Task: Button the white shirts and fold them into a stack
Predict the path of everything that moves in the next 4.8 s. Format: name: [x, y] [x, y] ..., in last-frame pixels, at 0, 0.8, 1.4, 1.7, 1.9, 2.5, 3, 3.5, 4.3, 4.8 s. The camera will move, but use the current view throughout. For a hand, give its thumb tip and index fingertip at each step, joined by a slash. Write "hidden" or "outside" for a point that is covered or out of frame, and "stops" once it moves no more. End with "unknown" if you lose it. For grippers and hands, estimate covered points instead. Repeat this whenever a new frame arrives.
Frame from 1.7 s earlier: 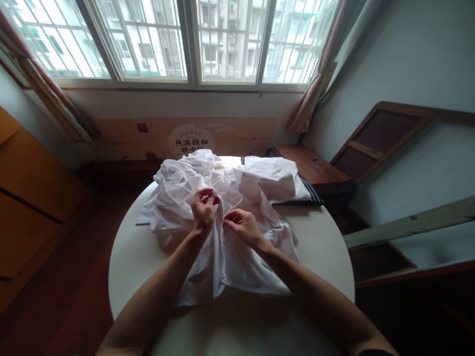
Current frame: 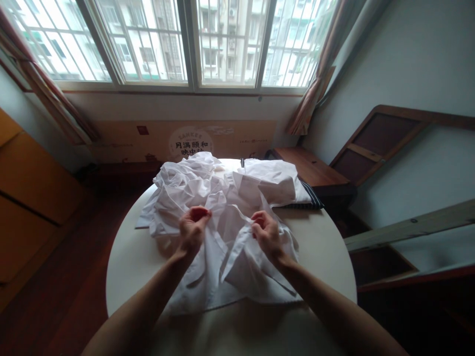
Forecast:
white shirt: [230, 245] [227, 225] [200, 126] [193, 173] [192, 176] [190, 179] [183, 171] stops
white shirt: [272, 179] [272, 179] [272, 179] [272, 179] [272, 179] [270, 180] [267, 177] [258, 222] [250, 255] [238, 233]
left hand: [208, 213]/[205, 214] [243, 278]/[231, 235] [169, 101]/[174, 105] [188, 172]/[190, 169] [189, 190]/[191, 179] [189, 201]/[190, 187] [216, 191]/[211, 182] [239, 271]/[245, 263] [242, 220]/[232, 216] [185, 180]/[186, 186]
right hand: [255, 225]/[255, 221] [233, 268]/[233, 274] [233, 255]/[230, 229] [239, 235]/[237, 217] [263, 195]/[267, 186] [277, 185]/[281, 188] [271, 200]/[271, 203] [289, 216]/[290, 214] [249, 222]/[258, 231] [298, 214]/[315, 223]

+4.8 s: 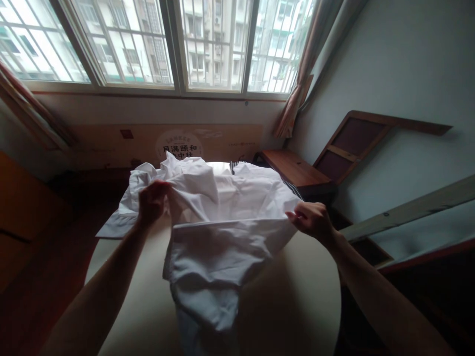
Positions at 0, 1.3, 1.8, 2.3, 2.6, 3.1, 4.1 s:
white shirt: [224, 237] [229, 254] [227, 257] [227, 255] stops
left hand: [169, 185]/[171, 191] [204, 210]/[202, 204] [219, 222]/[216, 218] [217, 203]/[217, 202] [220, 203]/[219, 204] [222, 201]/[221, 201] [204, 187]/[205, 186]
right hand: [283, 214]/[299, 222] [278, 236]/[265, 224] [229, 218]/[228, 213] [222, 203]/[221, 202] [221, 204]/[221, 203] [223, 200]/[223, 206] [232, 193]/[232, 192]

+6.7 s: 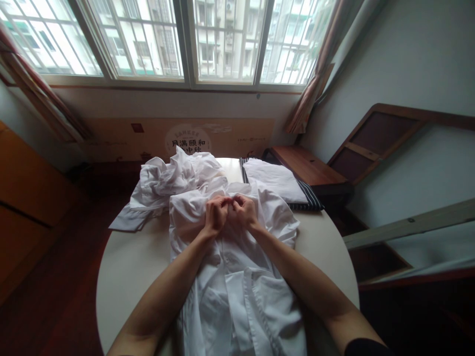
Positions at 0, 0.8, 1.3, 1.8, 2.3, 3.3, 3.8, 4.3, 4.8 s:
left hand: [228, 202]/[232, 201] [226, 202]/[228, 199] [226, 201]/[228, 200] [232, 206]/[239, 207] [219, 196]/[221, 192] [227, 219]/[224, 220] [227, 219]/[223, 220] [228, 220]/[224, 220] [225, 218]/[228, 218]
right hand: [233, 202]/[230, 204] [231, 203]/[227, 202] [233, 202]/[229, 203] [234, 199]/[232, 203] [242, 185]/[243, 191] [228, 219]/[225, 220] stops

